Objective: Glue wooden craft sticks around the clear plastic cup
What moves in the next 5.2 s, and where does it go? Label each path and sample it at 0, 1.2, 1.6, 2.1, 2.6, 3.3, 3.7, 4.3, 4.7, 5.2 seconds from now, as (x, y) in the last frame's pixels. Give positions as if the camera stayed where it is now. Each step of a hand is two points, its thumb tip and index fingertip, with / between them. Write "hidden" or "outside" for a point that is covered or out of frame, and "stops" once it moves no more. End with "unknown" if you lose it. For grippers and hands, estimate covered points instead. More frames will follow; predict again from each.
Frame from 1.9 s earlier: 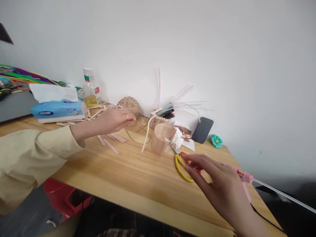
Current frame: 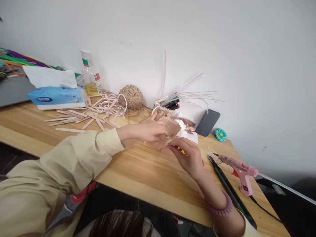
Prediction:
clear plastic cup covered with craft sticks: (166, 133) (168, 132) (168, 131) (168, 132) (169, 132) (173, 129) stops
wooden craft stick: (165, 144) (166, 144) (165, 143) (165, 143) (165, 144) (171, 128) (170, 131) stops
left hand: (162, 139)/(164, 142) (165, 146)/(164, 141) (170, 143)/(164, 144) (172, 143)/(159, 143) (173, 143)/(159, 142) (175, 133)/(171, 127) (176, 134)/(171, 130) (177, 131)/(170, 128) (174, 134)/(170, 128) (175, 129)/(169, 130)
right hand: (171, 146)/(168, 147) (166, 141)/(171, 135) (166, 141)/(170, 141) (165, 140)/(170, 142) (164, 141)/(170, 143) (180, 132)/(183, 121) (177, 134)/(182, 122) (177, 135)/(182, 119) (176, 137)/(184, 117) (184, 133)/(184, 119)

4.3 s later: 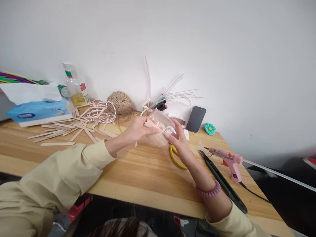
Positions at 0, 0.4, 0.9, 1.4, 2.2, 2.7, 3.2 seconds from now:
clear plastic cup covered with craft sticks: (160, 128) (161, 128) (161, 129) (159, 124) (153, 137) stops
wooden craft stick: (158, 129) (160, 130) (160, 131) (157, 131) (153, 145) stops
left hand: (162, 131)/(157, 129) (160, 134)/(157, 128) (160, 128)/(156, 131) (157, 129)/(155, 130) (153, 147)/(158, 133) (154, 145)/(150, 142) (152, 144)/(149, 142)
right hand: (163, 134)/(169, 119) (162, 136)/(170, 117) (170, 132)/(170, 119) (164, 136)/(168, 139) (153, 148)/(156, 134) (151, 143)/(155, 142) (152, 141)/(157, 145)

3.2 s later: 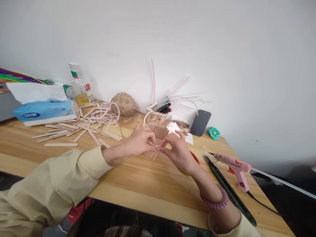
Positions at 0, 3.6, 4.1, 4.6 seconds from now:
right hand: (156, 145)/(161, 149) (165, 172)/(158, 170) (164, 167)/(155, 171) (160, 151)/(174, 127)

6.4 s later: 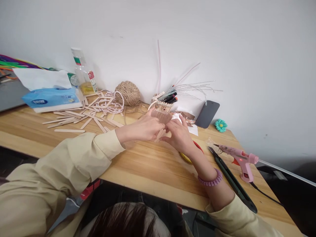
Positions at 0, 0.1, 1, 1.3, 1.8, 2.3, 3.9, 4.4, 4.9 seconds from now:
clear plastic cup covered with craft sticks: (160, 124) (160, 124) (161, 124) (159, 125) (158, 125) (160, 124) (171, 133) (177, 145) (178, 146)
pink hot glue gun: (242, 159) (242, 159) (242, 159) (242, 159) (242, 159) (242, 159) hidden (248, 184) (245, 182)
left hand: (160, 133)/(159, 135) (160, 133)/(159, 135) (160, 133)/(157, 135) (152, 132)/(161, 124) (153, 140)/(157, 111) (160, 141)/(156, 110) (175, 130)/(174, 121) (183, 142)/(178, 128) (187, 145)/(178, 130)
right hand: (162, 136)/(165, 134) (162, 136)/(165, 133) (162, 135)/(164, 133) (169, 137)/(167, 119) (189, 128)/(184, 124) (190, 131)/(185, 128) unknown

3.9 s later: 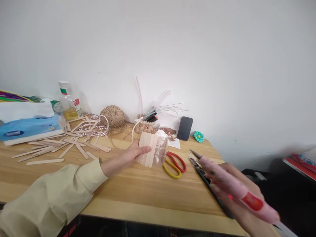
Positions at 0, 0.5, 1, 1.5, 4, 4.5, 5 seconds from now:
clear plastic cup covered with craft sticks: (152, 149) (160, 160) (160, 160) (159, 159) (147, 143) stops
pink hot glue gun: hidden (202, 183) (199, 183) (197, 186) hidden (214, 164) (214, 164)
left hand: (152, 146)/(154, 138) (160, 156)/(158, 144) (162, 159)/(158, 146) (160, 156)/(158, 144) (138, 156)/(140, 129) (91, 139)/(93, 140) (101, 145)/(101, 146)

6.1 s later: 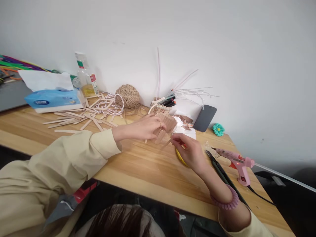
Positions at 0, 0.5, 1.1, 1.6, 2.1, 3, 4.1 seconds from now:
wooden craft stick: (166, 144) (163, 139) (162, 138) (161, 138) (163, 136) (163, 137) (170, 131)
left hand: (156, 138)/(166, 133) (157, 132)/(158, 135) (156, 132)/(159, 135) (157, 132)/(159, 135) (163, 135)/(162, 135) (162, 135)/(160, 134) (166, 140)/(166, 112)
right hand: (173, 141)/(171, 141) (169, 138)/(166, 138) (168, 136)/(166, 134) (167, 135)/(165, 134) (170, 135)/(166, 135) (165, 135)/(167, 135) (165, 136)/(170, 134)

